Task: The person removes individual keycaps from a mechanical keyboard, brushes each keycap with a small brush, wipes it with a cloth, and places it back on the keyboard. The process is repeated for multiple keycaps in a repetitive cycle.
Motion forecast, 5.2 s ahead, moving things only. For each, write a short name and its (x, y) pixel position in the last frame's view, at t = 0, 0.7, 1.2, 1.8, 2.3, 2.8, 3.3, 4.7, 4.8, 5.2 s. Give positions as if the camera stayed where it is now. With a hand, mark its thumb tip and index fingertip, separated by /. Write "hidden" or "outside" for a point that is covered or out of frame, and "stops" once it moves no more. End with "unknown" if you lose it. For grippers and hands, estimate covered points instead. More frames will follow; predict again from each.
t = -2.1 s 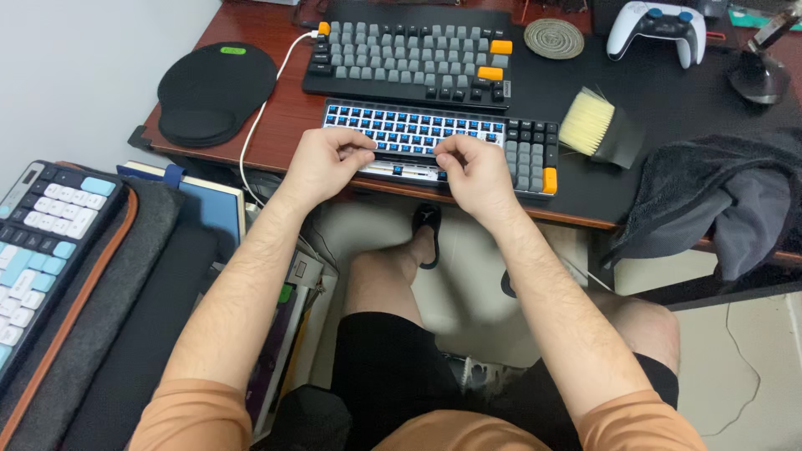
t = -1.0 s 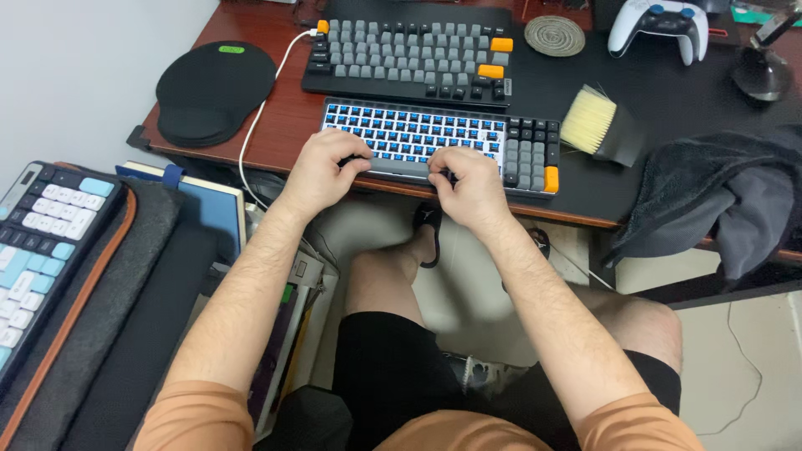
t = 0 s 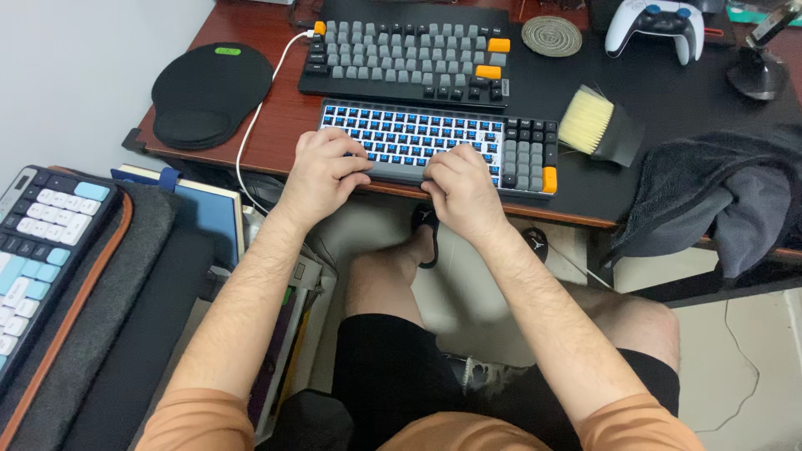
gray spacebar keycap: (396, 172) (408, 172) (415, 182) (379, 172) (382, 169) (385, 170) (408, 176) stops
yellow-bristled black brush: (600, 127) (600, 127) (600, 127) (600, 127) (600, 127) (600, 127) (600, 127) (673, 155) (621, 204) (634, 231)
small black keycap: (429, 91) (429, 91) (429, 91) (429, 91) (429, 91) (429, 91) (429, 91) (553, 162) (557, 177) (546, 200)
left hand: (368, 180)/(367, 167) (396, 191)/(400, 166) (395, 188)/(406, 175) (344, 179)/(348, 166) (347, 175)/(339, 151) (342, 177)/(345, 158) (405, 142)/(401, 120) (553, 169)/(555, 157) (564, 184)/(568, 174) (559, 214)/(563, 201)
right hand: (425, 185)/(427, 179) (428, 187)/(426, 174) (434, 191)/(431, 188) (408, 187)/(403, 177) (413, 181)/(406, 164) (410, 191)/(403, 172) (479, 188)/(495, 165) (653, 169)/(725, 159) (607, 218)/(675, 191) (610, 240)/(680, 219)

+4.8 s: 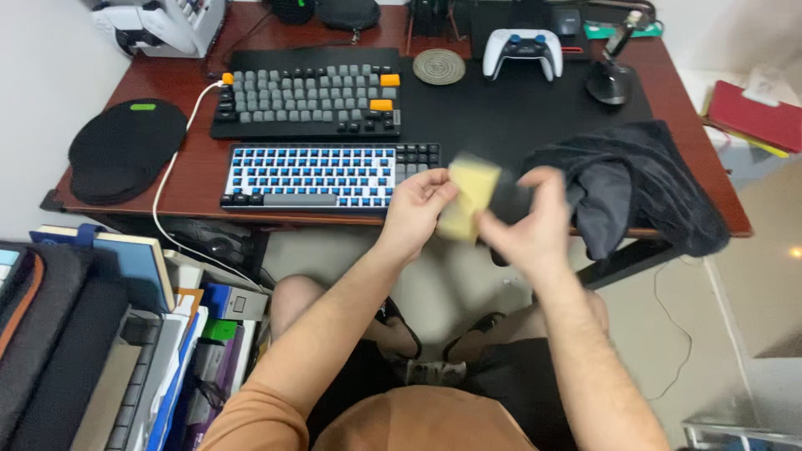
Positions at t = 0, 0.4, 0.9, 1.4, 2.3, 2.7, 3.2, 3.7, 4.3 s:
yellow-bristled black brush: (489, 200) (496, 221) (477, 270) (499, 226) (492, 241) (503, 256) (526, 224) (531, 127) (487, 143)
small black keycap: (449, 183) (443, 205) (452, 215) (448, 223) (448, 225) (455, 231) (470, 233) (472, 226) (475, 221)
left hand: (452, 189)/(457, 179) (452, 215)/(457, 203) (451, 224)/(455, 216) (452, 228)/(459, 220) (455, 241)/(457, 208) (466, 240)/(448, 205) (472, 243)/(459, 212) (471, 238)/(468, 224) (476, 229)/(473, 215)
right hand: (485, 214)/(528, 183) (485, 233)/(532, 206) (471, 272)/(505, 241) (487, 239)/(532, 216) (504, 262)/(526, 239) (497, 257)/(541, 236) (510, 245)/(558, 224) (527, 136)/(577, 112) (507, 208)/(536, 220)

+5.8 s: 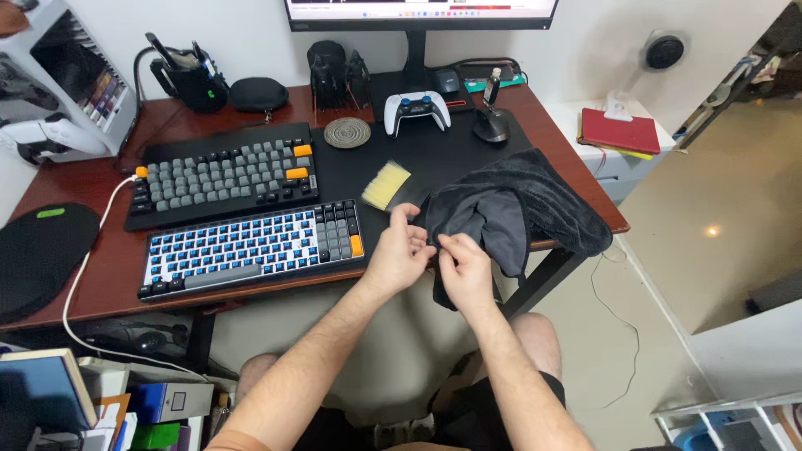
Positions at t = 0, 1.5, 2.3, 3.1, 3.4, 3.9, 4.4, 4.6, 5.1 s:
dark gray cloth: (510, 210) (454, 228) (443, 210) (443, 210) (443, 210) (443, 210) (443, 210) (472, 204) (505, 204)
small black keycap: (434, 248) (336, 268) (239, 270) hidden hidden hidden (251, 266) stops
small black keycap: (261, 199) (261, 199) (261, 199) (261, 199) (261, 199) (260, 206) (260, 213) (257, 201) (376, 240)
left hand: (431, 249)/(415, 213) (350, 262)/(350, 256) (262, 271)/(256, 263) (261, 277)/(257, 271) (266, 279)/(263, 270) (238, 196)/(233, 181) (261, 220)/(258, 210) (258, 209)/(255, 199) (371, 241)/(373, 233)
right hand: (443, 252)/(438, 239) (390, 252)/(395, 232) (350, 263)/(354, 245) (357, 262)/(361, 251) (358, 265)/(363, 252) (389, 229)/(397, 215) (410, 268)/(443, 247) (419, 259)/(442, 249) (415, 233)/(434, 212)

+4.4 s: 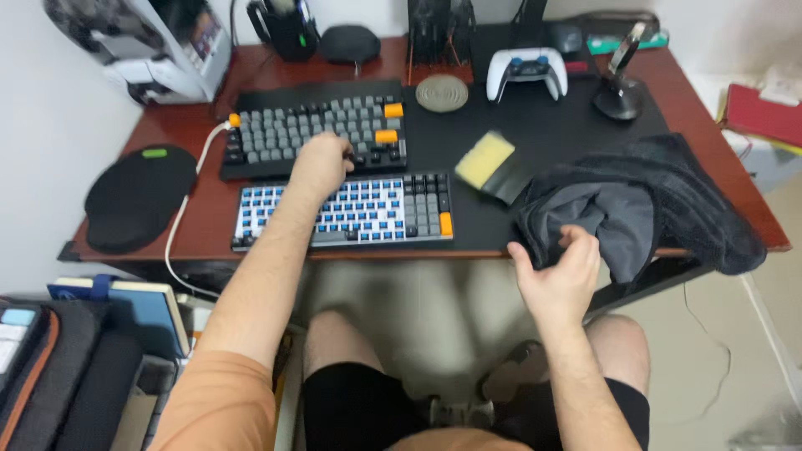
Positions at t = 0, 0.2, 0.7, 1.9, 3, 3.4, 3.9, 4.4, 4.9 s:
yellow-bristled black brush: (495, 168) (495, 168) (495, 168) (476, 287) (476, 291) (483, 288) (501, 251) (481, 284) (482, 291)
dark gray cloth: (633, 207) (635, 191) (649, 187) stops
small black keycap: (348, 155) (347, 142) (480, 208) (441, 241) (451, 251) (452, 256) (456, 257) (446, 253) (443, 255)
left hand: (349, 164)/(348, 152) (349, 152)/(346, 141) (478, 211)/(481, 201) (445, 251)/(450, 238) (450, 257)/(451, 244) stops
right hand: (515, 246)/(564, 230) (525, 237)/(558, 229) (535, 210)/(565, 187) (505, 282)/(517, 262) (505, 283)/(516, 267) (511, 285)/(523, 266) (525, 272)/(540, 254) (509, 286)/(519, 267) (508, 283)/(518, 264)

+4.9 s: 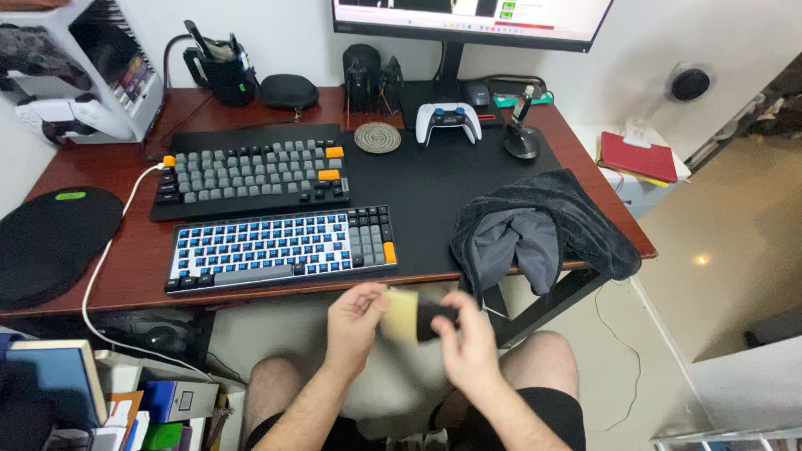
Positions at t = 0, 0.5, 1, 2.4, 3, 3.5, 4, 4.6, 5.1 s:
yellow-bristled black brush: (417, 317) (427, 290) (427, 313) (429, 300) (443, 265) (429, 189) stops
small black keycap: (382, 296) (387, 291) (390, 291) (381, 298) (399, 288) (385, 286) (439, 251) (428, 246) hidden
left hand: (388, 299)/(389, 288) (391, 299)/(392, 288) (394, 296)/(394, 285) (393, 302)/(372, 262) (401, 304)/(388, 275) (385, 294)/(382, 281) (441, 260)/(438, 245) (432, 244)/(435, 237) (434, 246)/(439, 236)
right hand: (440, 312)/(447, 294) (448, 306)/(454, 286) (451, 308)/(459, 288) (457, 312)/(456, 294) (470, 277)/(476, 263) (444, 181)/(474, 159) (475, 241)/(480, 251) (461, 253)/(454, 245) (463, 252)/(454, 245)

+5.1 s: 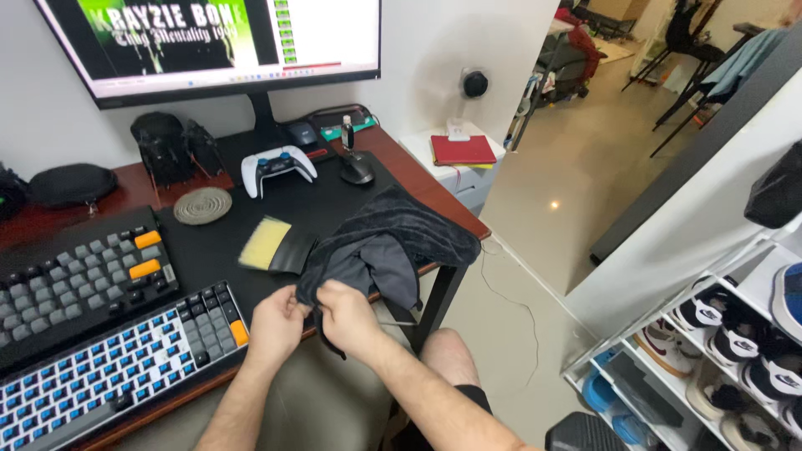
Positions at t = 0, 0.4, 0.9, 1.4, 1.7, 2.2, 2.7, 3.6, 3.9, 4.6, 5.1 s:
yellow-bristled black brush: (278, 247) (278, 247) (278, 247) (278, 247) (278, 247) (278, 247) (278, 247) (278, 247) (278, 247) (279, 318) (281, 385)
dark gray cloth: (382, 253) (382, 253) (377, 259) (349, 276) stops
small black keycap: (115, 307) (115, 307) hidden hidden hidden hidden hidden (115, 309) (115, 308) (235, 353) (245, 374)
left hand: (305, 306)/(308, 294) (299, 309)/(307, 294) (304, 301)/(299, 284) (171, 386)/(159, 376) (138, 406)/(124, 394) (141, 401)/(130, 389) (134, 414)/(126, 403) (108, 316)/(103, 305) (112, 320)/(113, 302) (233, 367)/(228, 351) (248, 382)/(249, 366)
right hand: (327, 307)/(314, 304) (326, 309)/(317, 306) (323, 302)/(321, 301) (222, 377)/(222, 354) (172, 405)/(170, 377) (152, 398)/(142, 390) (149, 403)/(135, 391) (296, 324)/(311, 302) (285, 266)/(302, 233) (297, 336)/(313, 306) (300, 385)/(304, 352)

